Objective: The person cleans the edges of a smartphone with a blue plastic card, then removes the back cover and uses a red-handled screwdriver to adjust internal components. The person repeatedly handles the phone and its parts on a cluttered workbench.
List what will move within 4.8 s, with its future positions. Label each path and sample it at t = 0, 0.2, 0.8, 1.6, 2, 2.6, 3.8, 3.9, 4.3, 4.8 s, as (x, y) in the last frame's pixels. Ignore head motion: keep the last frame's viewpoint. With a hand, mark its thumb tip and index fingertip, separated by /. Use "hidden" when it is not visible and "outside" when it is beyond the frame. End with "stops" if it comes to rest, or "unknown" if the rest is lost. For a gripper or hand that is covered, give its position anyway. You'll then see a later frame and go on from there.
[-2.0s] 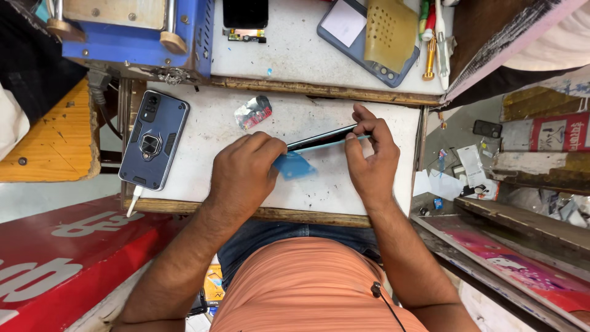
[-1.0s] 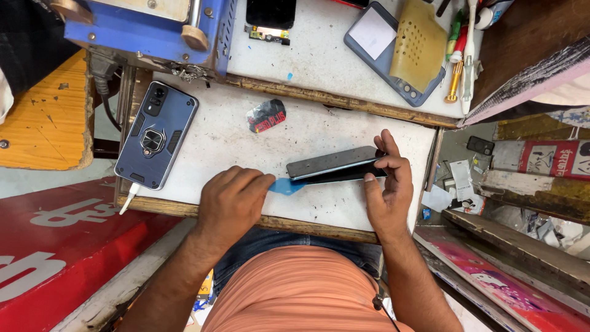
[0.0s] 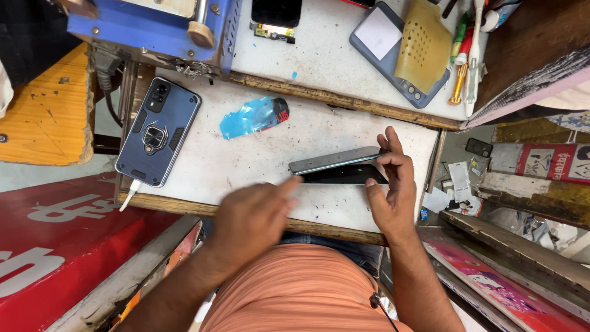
smartphone body with exposed internals: (336, 160) (335, 160) (332, 168) (356, 162) (360, 158) (352, 159) (330, 161) (333, 166) (319, 160) (304, 161)
dark phone back cover: (341, 176) (340, 178) (310, 207) (257, 204) (261, 196) (254, 189) (239, 141) stops
left hand: (296, 204)/(297, 178) (325, 211)/(322, 178) (310, 208)/(299, 194) (258, 181)/(264, 150) (250, 177)/(254, 145) (244, 166)/(248, 144) (312, 177)/(308, 144) (312, 180)/(312, 148) (321, 182)/(327, 154) (266, 153)/(323, 147)
right hand: (374, 183)/(380, 163) (370, 185)/(378, 162) (365, 176)/(363, 161) (400, 158)/(393, 148) (407, 161)/(395, 150) (398, 172)/(390, 165) (340, 209)/(345, 187) (353, 197)/(345, 175) (358, 197)/(341, 179) (354, 181)/(350, 158)

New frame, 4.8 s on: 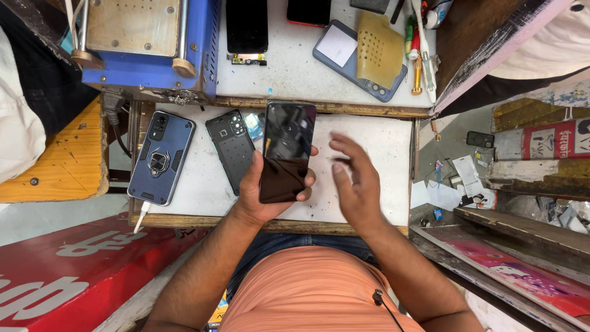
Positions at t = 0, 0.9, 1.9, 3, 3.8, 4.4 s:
right hand: (333, 165)/(328, 146) (356, 152)/(350, 120) (348, 156)/(342, 130) (338, 160)/(333, 133) unknown

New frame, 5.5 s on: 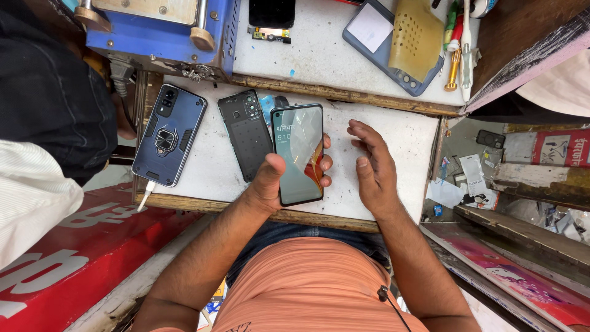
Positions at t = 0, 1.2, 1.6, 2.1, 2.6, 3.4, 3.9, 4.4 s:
smartphone body with exposed internals: (299, 154) (314, 150) (315, 157) (317, 161) (314, 154) (312, 153) (317, 154) (303, 157)
left hand: (268, 159)/(321, 130) (273, 131)/(334, 135) (289, 134)/(337, 145) (293, 139)/(340, 147) (278, 131)/(333, 140) (273, 134)/(333, 145) (303, 139)/(330, 131) (291, 138)/(319, 136)
right hand: (360, 158)/(355, 130) (341, 126)/(330, 116) (345, 152)/(327, 133) (346, 158)/(333, 142) (339, 149)/(334, 112) (316, 183)/(348, 120) (360, 158)/(371, 122) (372, 170)/(371, 150)

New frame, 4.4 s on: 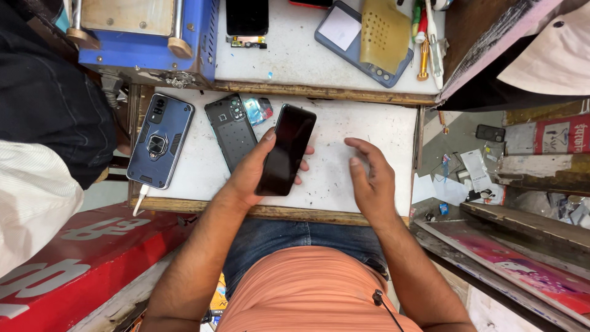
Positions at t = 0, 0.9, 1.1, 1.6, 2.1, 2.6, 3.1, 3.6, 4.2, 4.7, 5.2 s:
smartphone body with exposed internals: (286, 150) (267, 146) (310, 149) (315, 150) (310, 152) (311, 151) (310, 149) (311, 150) (311, 151) (311, 148) (309, 146)
dark phone back cover: (232, 133) (232, 133) (232, 133) (232, 133) (232, 133) (232, 133) (232, 133) (232, 133) (212, 128) (271, 137) (268, 138)
red-handled screwdriver: (422, 24) (422, 24) (422, 24) (422, 24) (404, 40) (383, 58) (361, 78) (254, 149) (225, 144) (268, 158) (263, 155)
left hand: (271, 132)/(301, 130) (280, 163)/(266, 134) (322, 172)/(313, 137) (308, 170)/(301, 149) (276, 178)/(272, 168) (278, 170)/(275, 161) (270, 162)/(268, 145) (261, 152)/(255, 140) (243, 152)/(213, 140) (278, 174)/(261, 144) (277, 176)/(258, 143)
right hand: (352, 159)/(350, 140) (407, 125)/(416, 118) (434, 112)/(436, 111) (424, 83)/(428, 72) (430, 3)/outside outside (352, 81)/(352, 56) (313, 180)/(320, 152) (301, 197)/(314, 153) (302, 194)/(311, 145) (311, 190)/(307, 158)

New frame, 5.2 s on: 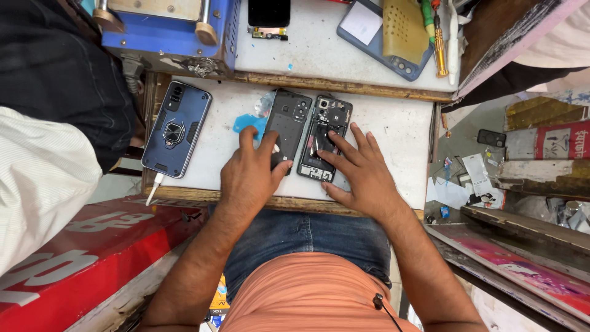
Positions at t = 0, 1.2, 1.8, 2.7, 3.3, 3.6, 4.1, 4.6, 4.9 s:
red-handled screwdriver: (276, 148) (311, 164) hidden hidden hidden hidden hidden (261, 153) (241, 153)
left hand: (290, 169)/(273, 135) (323, 169)/(314, 150) (330, 175)/(323, 160) (322, 166)/(336, 154) (323, 169)/(322, 156) (323, 168)/(318, 154) (320, 166)/(317, 142) (275, 154)/(260, 130) (257, 152)/(239, 128)
right hand: (324, 185)/(321, 152) (327, 188)/(326, 158) (332, 186)/(327, 161) (347, 175)/(345, 165) (329, 183)/(330, 170) (328, 182)/(328, 169) (323, 178)/(325, 163) (316, 175)/(320, 167) (315, 171)/(320, 164)

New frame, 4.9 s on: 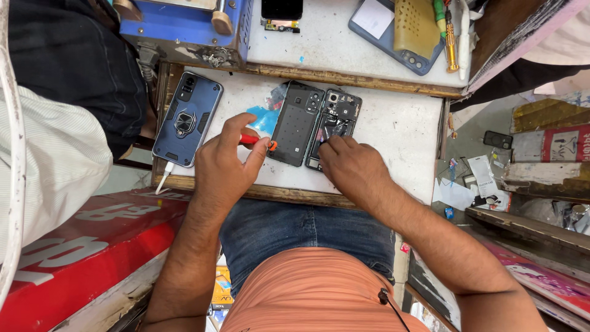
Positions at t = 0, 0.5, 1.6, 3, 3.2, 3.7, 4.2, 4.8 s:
red-handled screwdriver: (253, 140) (247, 137) hidden hidden hidden hidden (293, 149) (259, 149)
left hand: (267, 141)/(251, 116) (258, 138)/(237, 109) (314, 179)/(334, 166) (328, 170)/(327, 156) (333, 168)/(328, 158) (330, 165)/(324, 152) (301, 153)/(297, 130) (270, 151)/(258, 130)
right hand: (323, 162)/(328, 155) (302, 139)/(296, 130) (347, 155)/(345, 151) (332, 181)/(333, 164) (332, 181)/(331, 165) (330, 177)/(332, 162) (327, 176)/(326, 167) (329, 172)/(324, 162)

